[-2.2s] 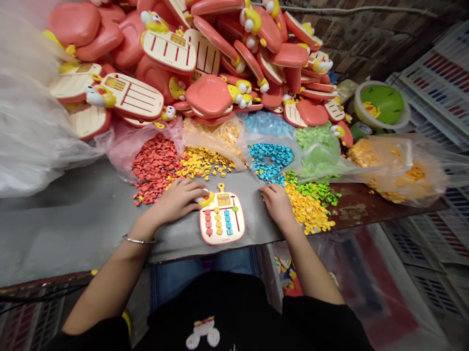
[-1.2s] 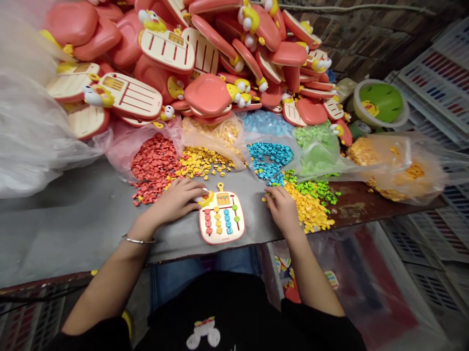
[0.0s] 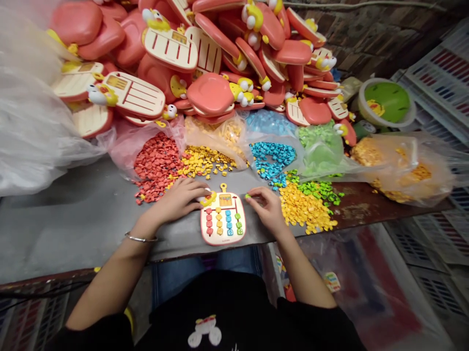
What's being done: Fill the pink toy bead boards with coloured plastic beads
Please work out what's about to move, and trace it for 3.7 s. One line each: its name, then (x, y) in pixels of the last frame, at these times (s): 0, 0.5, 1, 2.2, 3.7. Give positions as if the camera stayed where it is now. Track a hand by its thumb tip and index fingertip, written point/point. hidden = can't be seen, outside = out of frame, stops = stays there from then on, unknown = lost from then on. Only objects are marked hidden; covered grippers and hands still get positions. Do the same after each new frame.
right hand: (249, 198)/(249, 198) (246, 206)/(246, 211) (243, 203)/(232, 197) (257, 200)/(252, 201) (226, 193)/(236, 196)

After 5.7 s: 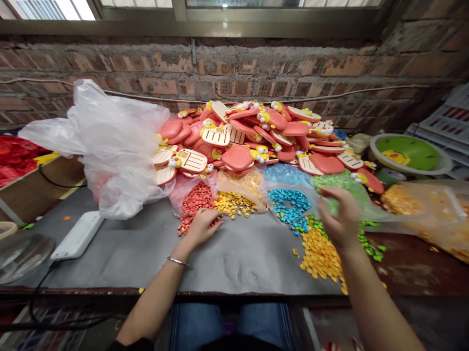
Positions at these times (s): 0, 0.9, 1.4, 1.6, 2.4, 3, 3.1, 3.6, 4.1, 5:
pink and cream toy bead board: (237, 157) (254, 176) (245, 244) (245, 244) (247, 246) (249, 249) (249, 250) (248, 249) (248, 252) (247, 254)
handful of red beads: hidden hidden hidden hidden hidden hidden hidden hidden (191, 203) (259, 217)
left hand: (223, 222)/(226, 216) (214, 212)/(216, 210) (225, 225)/(225, 223) (228, 230)/(227, 223) (229, 234)/(236, 225) (232, 235)/(237, 229) stops
right hand: (294, 188)/(288, 177) (268, 166)/(270, 149) (223, 206)/(221, 208) (210, 197)/(210, 199) (255, 226)/(255, 231) (244, 239)/(245, 243) (237, 240)/(238, 245) (210, 213)/(208, 211) (190, 203)/(187, 195) (255, 215)/(250, 212)

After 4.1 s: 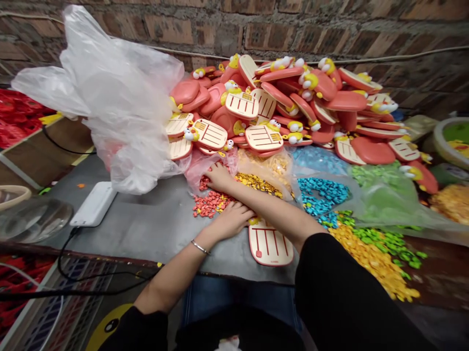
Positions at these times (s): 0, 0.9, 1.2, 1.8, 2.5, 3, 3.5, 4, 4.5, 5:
handful of red beads: (206, 181) (282, 204) (279, 207) (279, 208) (280, 209) (280, 209) (280, 209) (280, 209) (280, 209) hidden
handful of green beads: hidden hidden hidden hidden hidden hidden (442, 230) (354, 231) (316, 224) hidden
right hand: (206, 182)/(203, 172) (280, 203)/(274, 199) (272, 209)/(270, 195) (246, 191)/(240, 190) (384, 209)/(382, 200) unknown

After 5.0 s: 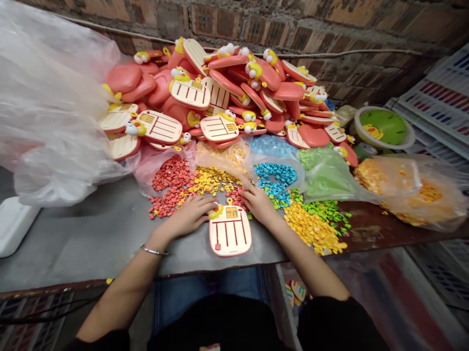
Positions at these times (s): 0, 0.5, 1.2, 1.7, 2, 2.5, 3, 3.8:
right hand: (242, 198)/(237, 197) (249, 199)/(244, 201) (226, 222)/(223, 225) (236, 202)/(233, 204) (236, 205)/(234, 208) (229, 222)/(228, 221) (214, 235)/(211, 230) (237, 214)/(235, 219)

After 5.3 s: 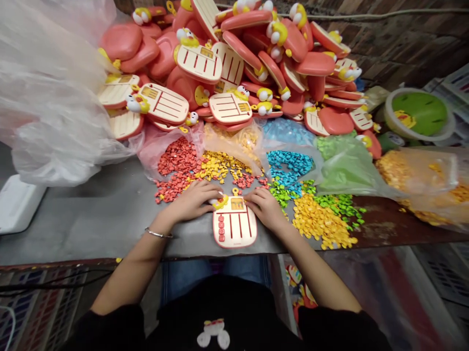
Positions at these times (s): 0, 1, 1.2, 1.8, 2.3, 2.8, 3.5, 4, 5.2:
right hand: (245, 201)/(242, 202) (222, 182)/(219, 183) (232, 185)/(229, 187) (243, 213)/(241, 218) (235, 179)/(232, 181) (249, 197)/(246, 199) (249, 210)/(244, 211) (236, 220)/(232, 215) (240, 216)/(239, 218)

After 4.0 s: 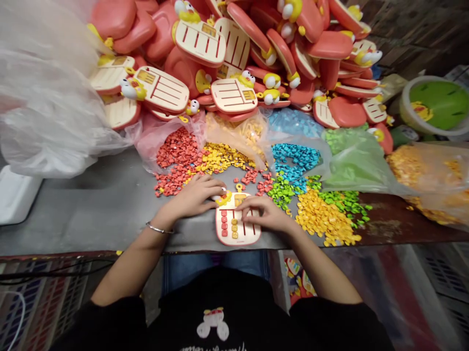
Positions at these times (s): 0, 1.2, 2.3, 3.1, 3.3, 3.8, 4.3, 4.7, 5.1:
handful of blue beads: hidden hidden (292, 154) (282, 172) (254, 190) hidden hidden hidden hidden
right hand: (237, 215)/(234, 210) (241, 211)/(241, 213) (284, 157)/(287, 146) (278, 174)/(272, 165) (255, 194)/(249, 184) (253, 196)/(246, 196) (248, 201)/(243, 201) (242, 208)/(239, 196) (248, 188)/(242, 187)

